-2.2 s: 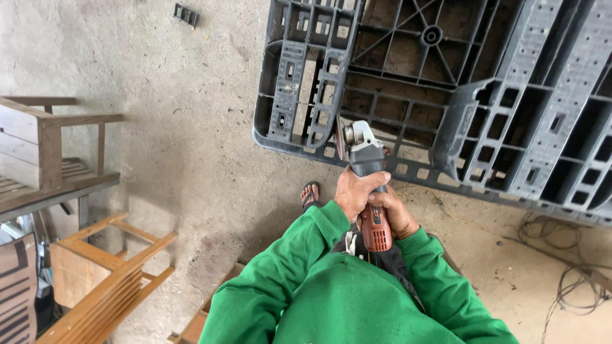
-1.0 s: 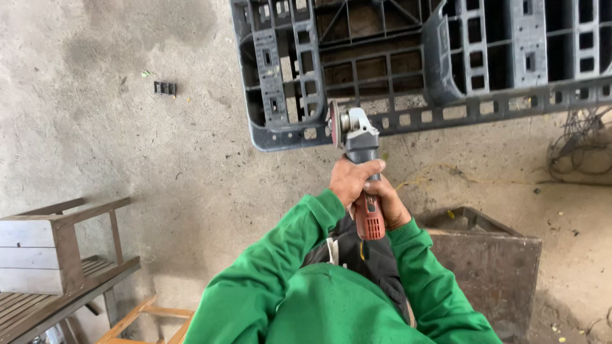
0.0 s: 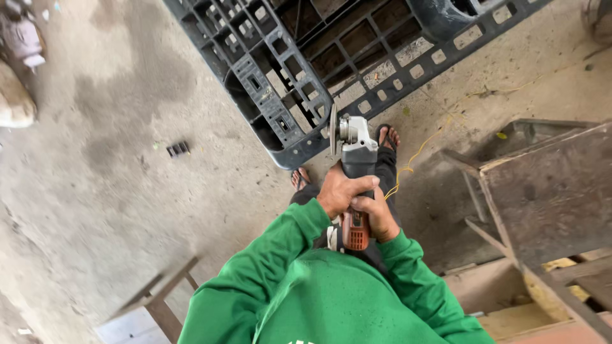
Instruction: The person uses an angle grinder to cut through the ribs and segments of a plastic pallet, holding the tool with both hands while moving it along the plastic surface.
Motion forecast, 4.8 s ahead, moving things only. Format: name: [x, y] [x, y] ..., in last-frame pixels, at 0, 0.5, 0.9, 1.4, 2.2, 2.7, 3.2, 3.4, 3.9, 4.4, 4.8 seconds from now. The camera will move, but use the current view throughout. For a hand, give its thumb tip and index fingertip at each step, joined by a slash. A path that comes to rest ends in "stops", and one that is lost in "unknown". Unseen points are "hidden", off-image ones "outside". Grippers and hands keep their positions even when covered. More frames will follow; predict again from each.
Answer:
orange and grey angle grinder: [358, 175] [357, 185] [363, 194] [403, 157] [373, 184] [376, 179] [379, 162] [373, 164] [392, 124] [368, 87] [366, 71]
left hand: [372, 181]/[368, 167] [371, 198]/[367, 176] [380, 204]/[376, 183] [424, 154]/[411, 162] [393, 188]/[386, 167] [400, 184]/[395, 170] [391, 172]/[389, 166] [383, 167]/[387, 157] [396, 126]/[411, 113] [382, 84]/[380, 86] [372, 69]/[385, 75]
right hand: [357, 201]/[348, 193] [343, 211]/[335, 203] [353, 222]/[345, 211] [409, 175]/[391, 171] [367, 208]/[356, 194] [364, 205]/[361, 194] [371, 192]/[373, 164] [365, 189]/[370, 159] [402, 166]/[381, 156] [367, 139]/[389, 100] [364, 119]/[387, 97]

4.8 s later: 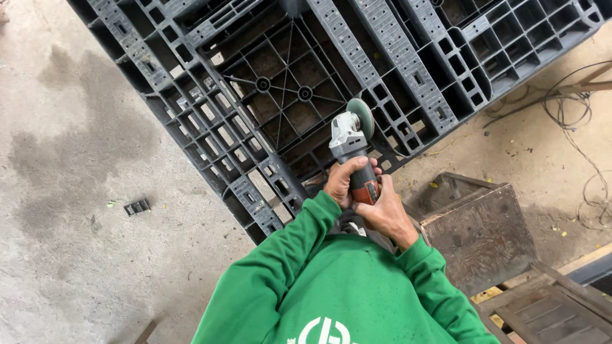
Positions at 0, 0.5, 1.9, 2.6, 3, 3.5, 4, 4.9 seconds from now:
orange and grey angle grinder: [357, 161] [362, 159] [369, 165] [363, 156] [365, 159] [366, 164] [366, 165] [356, 150]
left hand: [362, 161]/[372, 163] [369, 160]/[381, 164] [375, 167]/[386, 168] [368, 158]/[382, 160] [371, 162]/[383, 163] [371, 167]/[384, 168] [372, 168]/[385, 168] [359, 149]/[373, 152]
right hand: [358, 205]/[375, 183] [359, 203]/[381, 179] [365, 209]/[386, 189] [360, 200]/[383, 174] [364, 205]/[383, 184] [362, 209]/[384, 187] [364, 210]/[386, 188] [356, 192]/[376, 171]

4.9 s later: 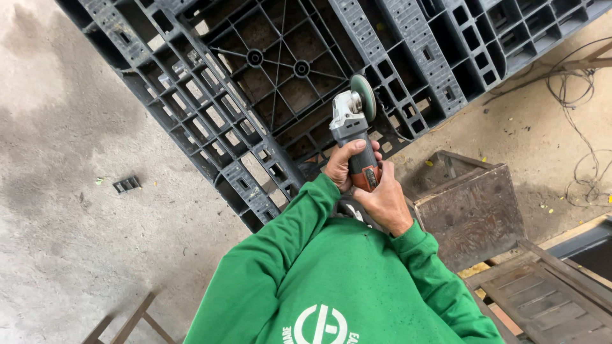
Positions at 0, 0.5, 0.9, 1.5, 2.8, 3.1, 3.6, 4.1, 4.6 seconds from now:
orange and grey angle grinder: [356, 143] [361, 152] [363, 154] [361, 157] [362, 159] [363, 159] [362, 160] [358, 151] [365, 156]
left hand: [360, 143]/[373, 145] [367, 153]/[379, 156] [370, 157]/[380, 159] [367, 160]/[378, 159] [369, 163]/[380, 162] [368, 164]/[379, 160] [369, 164]/[379, 161] [362, 154]/[371, 151] [369, 159]/[377, 156]
right hand: [356, 189]/[377, 166] [354, 195]/[378, 173] [358, 198]/[380, 179] [357, 201]/[381, 173] [356, 206]/[381, 179] [358, 206]/[384, 175] [359, 206]/[383, 178] [355, 198]/[379, 174] [356, 202]/[383, 177]

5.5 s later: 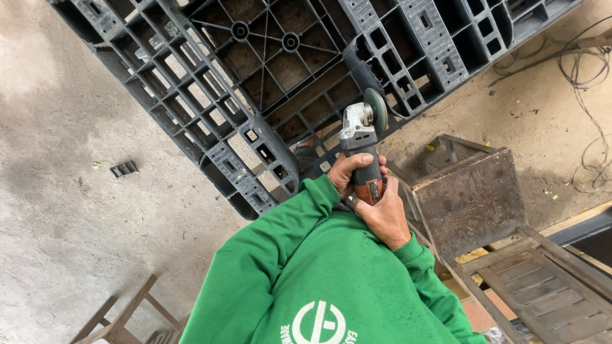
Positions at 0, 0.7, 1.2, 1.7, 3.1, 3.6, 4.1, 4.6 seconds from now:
orange and grey angle grinder: [362, 154] [361, 153] [360, 152] [359, 152] [366, 146] [360, 132] [364, 136] [367, 140]
left hand: [368, 157]/[379, 153] [367, 156]/[377, 152] [366, 154]/[380, 155] [364, 155]/[377, 151] [374, 150]/[383, 147] [368, 134]/[379, 136] [372, 140]/[381, 140] [376, 143]/[385, 143]
right hand: [355, 200]/[381, 174] [356, 199]/[381, 173] [358, 198]/[381, 173] [359, 198]/[382, 172] [363, 194]/[386, 170] [361, 183]/[383, 160] [362, 188]/[385, 162] [365, 190]/[388, 163]

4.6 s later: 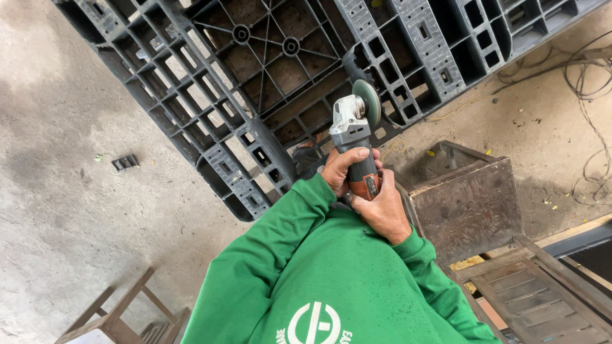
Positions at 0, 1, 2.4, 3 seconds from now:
orange and grey angle grinder: [356, 147] [354, 148] [353, 160] [355, 162]
left hand: [364, 151]/[373, 151] [362, 153]/[373, 153] [359, 162]/[370, 159] [361, 165]/[372, 160]
right hand: [351, 197]/[375, 171] [353, 199]/[375, 171] [360, 206]/[379, 175] [366, 209]/[385, 177]

